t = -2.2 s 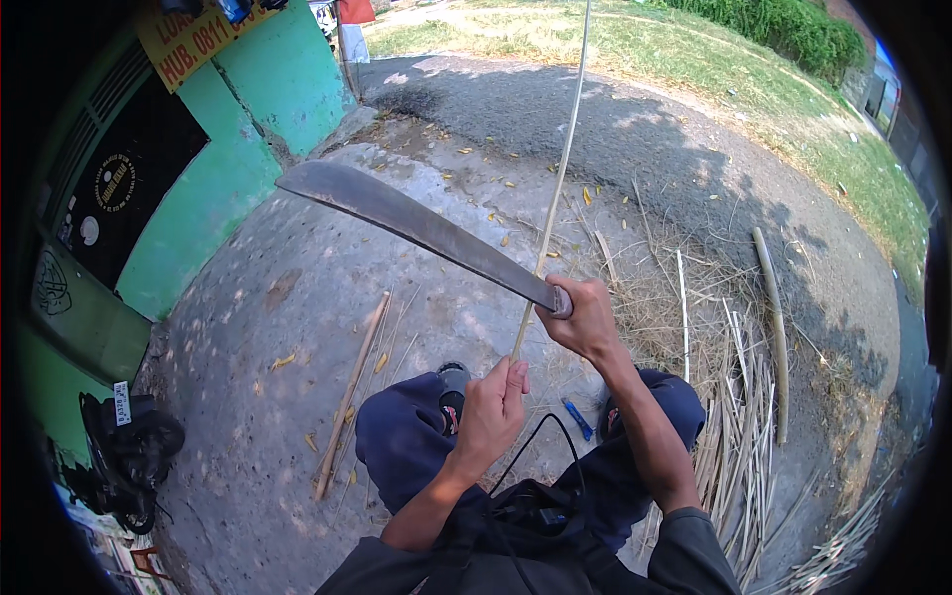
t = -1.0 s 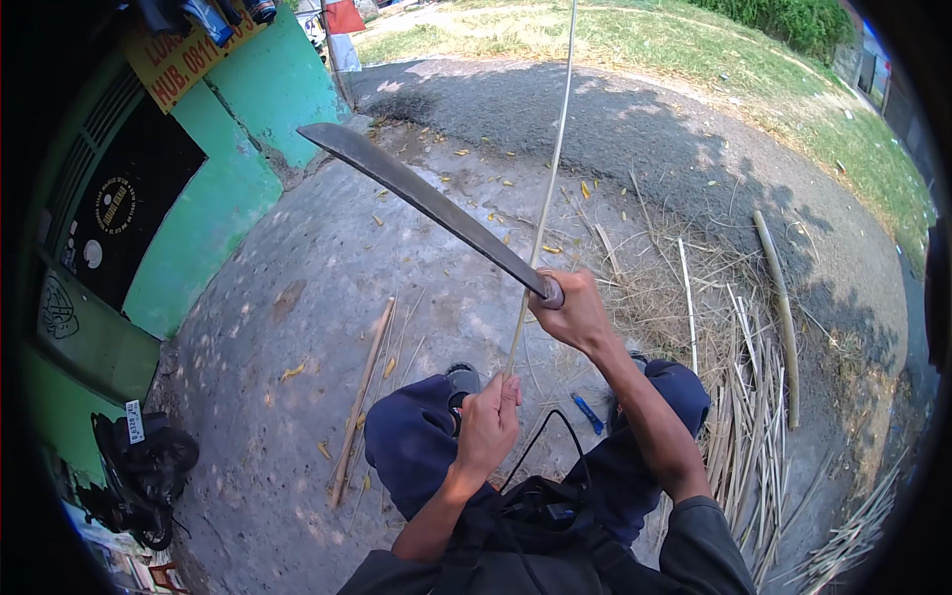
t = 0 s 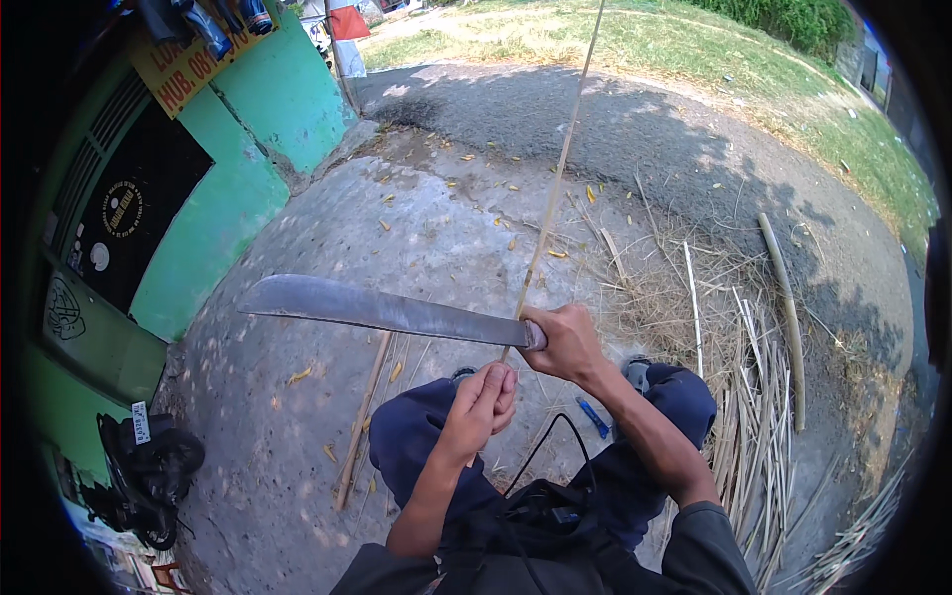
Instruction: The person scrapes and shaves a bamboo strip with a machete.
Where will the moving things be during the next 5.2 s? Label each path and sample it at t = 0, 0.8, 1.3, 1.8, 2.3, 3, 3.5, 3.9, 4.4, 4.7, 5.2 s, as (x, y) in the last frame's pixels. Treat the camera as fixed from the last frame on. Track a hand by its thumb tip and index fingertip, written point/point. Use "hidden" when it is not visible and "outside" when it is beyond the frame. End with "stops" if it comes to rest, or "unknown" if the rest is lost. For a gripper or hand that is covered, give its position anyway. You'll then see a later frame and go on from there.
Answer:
machete: (399, 314) (399, 278) (433, 219) (399, 291) (383, 300) (418, 231) (492, 162) (576, 163) (597, 176) (551, 164) (406, 272)
thin bamboo strip: (552, 208) (534, 231) (536, 245) (520, 229) (502, 236) (535, 250) (543, 271) (539, 270) (564, 257) (534, 239) (563, 224)
left hand: (499, 365)/(509, 391) (493, 384)/(496, 411) (491, 398)/(492, 425) (482, 383)/(478, 412) (479, 381)/(474, 411) (502, 395)/(505, 424) (496, 422)/(500, 447) (476, 411)/(476, 420) (501, 357)/(496, 352) (493, 334)/(502, 346) (503, 351)/(508, 368)
right hand: (520, 339)/(523, 328) (520, 325)/(523, 317) (531, 311)/(536, 303) (521, 328)/(531, 324) (518, 329)/(526, 323) (527, 315)/(533, 310) (547, 265)/(554, 264) (545, 274)/(540, 276) (545, 285)/(537, 287) (564, 301)/(578, 309) (530, 343)/(541, 341)

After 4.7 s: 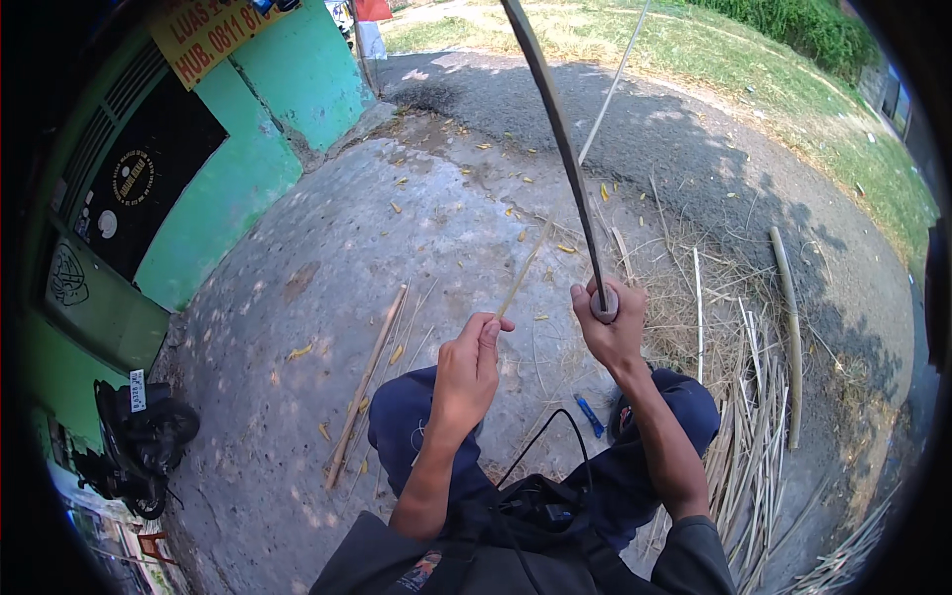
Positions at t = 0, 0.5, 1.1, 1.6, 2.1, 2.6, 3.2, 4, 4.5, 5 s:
machete: (568, 156) (415, 254) (405, 288) (440, 201) (388, 277) (424, 209) (416, 244) (654, 139) (459, 217) (400, 297)
thin bamboo strip: (546, 231) (576, 217) (563, 216) (557, 206) (543, 204) (543, 209) (547, 219) (512, 311) (513, 255) (540, 222)
left hand: (497, 323)/(506, 336) (507, 340)/(510, 358) (501, 349)/(502, 359) (497, 368)/(502, 392) (490, 343)/(499, 371) (488, 375)/(491, 394) (481, 384)/(481, 400) (397, 481)/(401, 492) (452, 366)/(450, 373) (486, 341)/(504, 362)
right hand: (571, 295)/(584, 305) (534, 334)/(545, 333) (526, 334)/(535, 332) (526, 316)/(533, 310) (510, 331)/(518, 327) (516, 318)/(519, 312) (525, 307)/(536, 302) (627, 208)/(630, 219) (539, 312)/(546, 307) (522, 345)/(526, 336)

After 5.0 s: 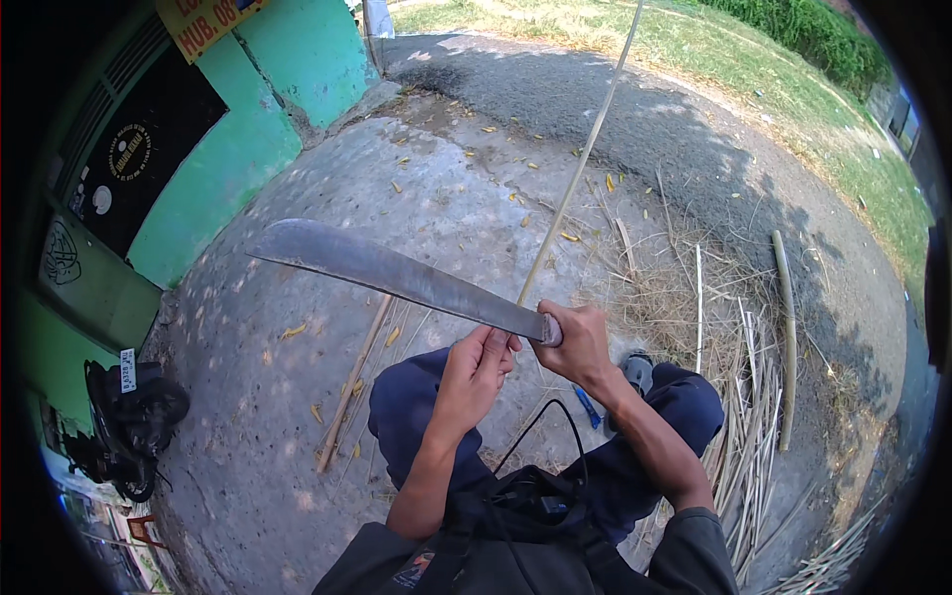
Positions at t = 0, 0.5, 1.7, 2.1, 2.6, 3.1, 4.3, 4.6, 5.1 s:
machete: (411, 278) (421, 246) (412, 241) (441, 189) (388, 300) (379, 316) (465, 172) (380, 284) (437, 196)
thin bamboo strip: (564, 208) (568, 207) (565, 192) (576, 197) (557, 189) (550, 187) (578, 216) (540, 188) (579, 196)
left hand: (503, 328)/(519, 350) (504, 340)/(512, 351) (494, 352)/(500, 357) (499, 351)/(507, 360) (500, 330)/(505, 344) (496, 346)/(502, 351) (494, 385)/(499, 400) (485, 339)/(500, 363) (501, 360)/(511, 385)
right hand: (536, 333)/(540, 324) (533, 327)/(540, 321) (527, 318)/(531, 312) (541, 296)/(548, 294) (524, 332)/(535, 328) (522, 346)/(526, 330) (542, 297)/(548, 290) (516, 333)/(530, 329) (544, 299)/(556, 299)

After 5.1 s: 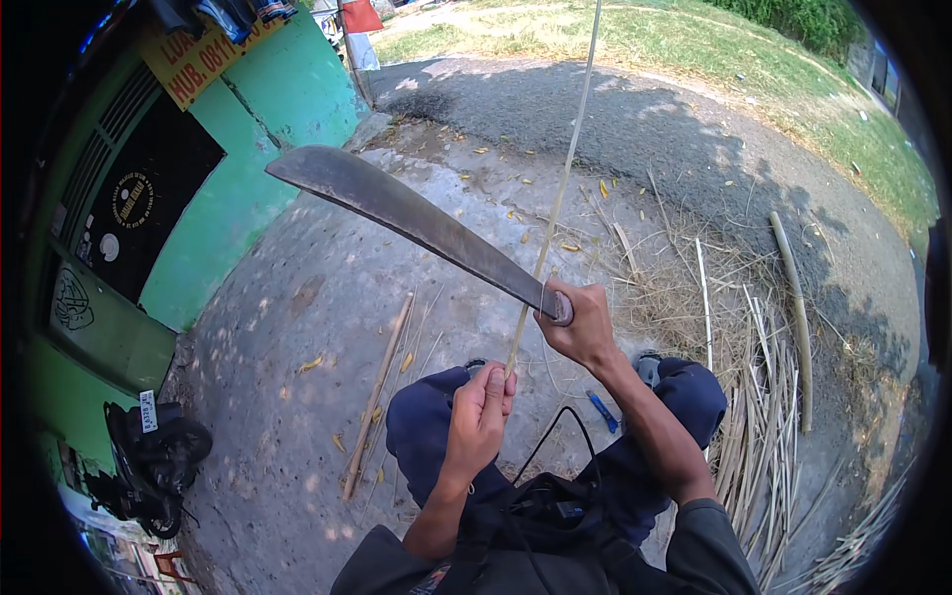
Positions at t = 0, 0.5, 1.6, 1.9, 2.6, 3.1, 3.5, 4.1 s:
machete: (425, 225) (430, 253) (569, 165) (601, 161) (652, 166) (463, 228) (428, 288) (419, 289)
thin bamboo strip: (556, 208) (570, 222) (514, 272) (551, 258) (582, 259) (562, 239) (562, 222) (549, 234)
left hand: (499, 371)/(512, 394) (489, 396)/(496, 418) (434, 432)/(440, 443) (454, 417)/(456, 422) (475, 399)/(475, 394) (503, 360)/(512, 378) (513, 368)/(515, 381) (499, 362)/(502, 358)
right hand: (536, 310)/(548, 309) (550, 311)/(556, 309) (566, 265)/(569, 272) (564, 262)/(561, 263) (587, 258)/(581, 257) (554, 331)/(545, 314) (552, 334)/(546, 325) (541, 345)/(536, 337)

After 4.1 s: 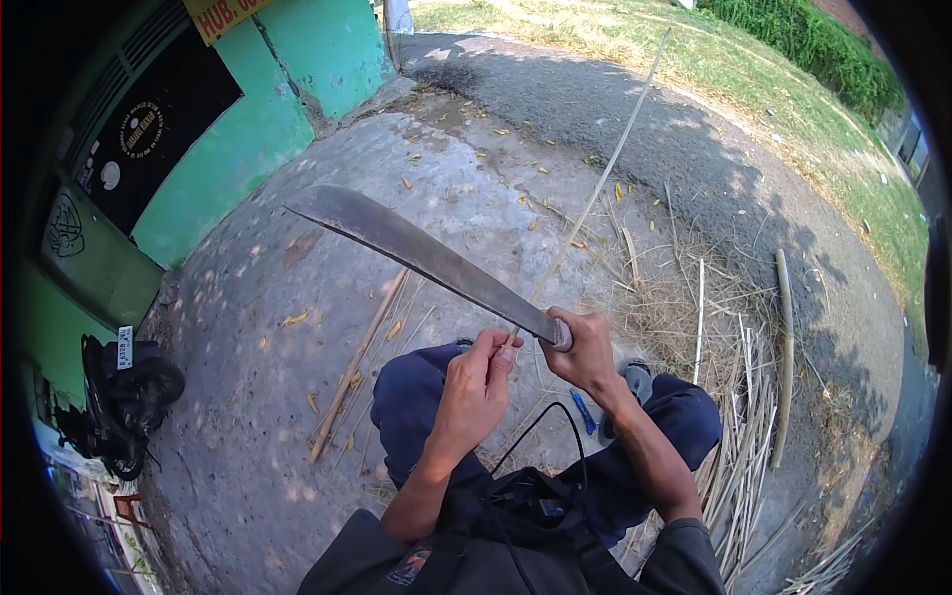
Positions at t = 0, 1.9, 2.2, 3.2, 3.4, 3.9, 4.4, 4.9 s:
machete: (431, 259) (618, 158) (632, 171) (440, 221) (439, 234) (428, 244) (449, 205) (493, 173)
thin bamboo strip: (579, 226) (586, 279) (583, 271) (553, 281) (544, 284) (532, 290) (528, 300) (537, 303)
left hand: (507, 348)/(510, 344) (465, 444)/(460, 444) (446, 432)/(443, 429) (527, 331)/(531, 342) (519, 333)/(522, 339) (503, 339)/(505, 337) (498, 363)/(500, 363) (495, 383)/(494, 383)
right hand: (547, 336)/(544, 327) (599, 260)/(588, 248) (582, 277)/(569, 274) (552, 322)/(561, 319) (540, 330)/(547, 321) (538, 322)/(546, 315) (538, 313)/(543, 309) (549, 296)/(561, 301)

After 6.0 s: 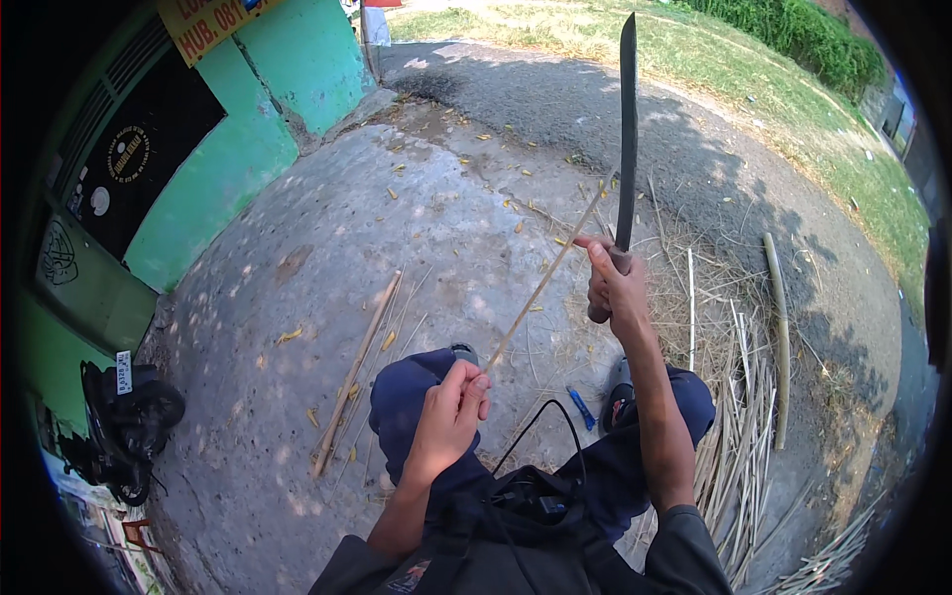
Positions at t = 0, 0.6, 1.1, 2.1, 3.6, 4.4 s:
machete: (628, 171) (695, 204) (591, 170) (412, 308) (586, 157) (710, 191)
thin bamboo strip: (533, 300) (585, 289) (546, 249) (570, 232) (537, 266) (581, 295)
left hand: (482, 378)/(481, 389) (492, 404)/(481, 379) (493, 358)/(498, 363) (511, 350)/(518, 369) (463, 411)/(474, 427) (493, 347)/(491, 325)
right hand: (590, 244)/(576, 243) (639, 232)/(632, 237) (585, 286)/(588, 291) (535, 352)/(543, 346) (562, 261)/(555, 268) (644, 249)/(622, 243)

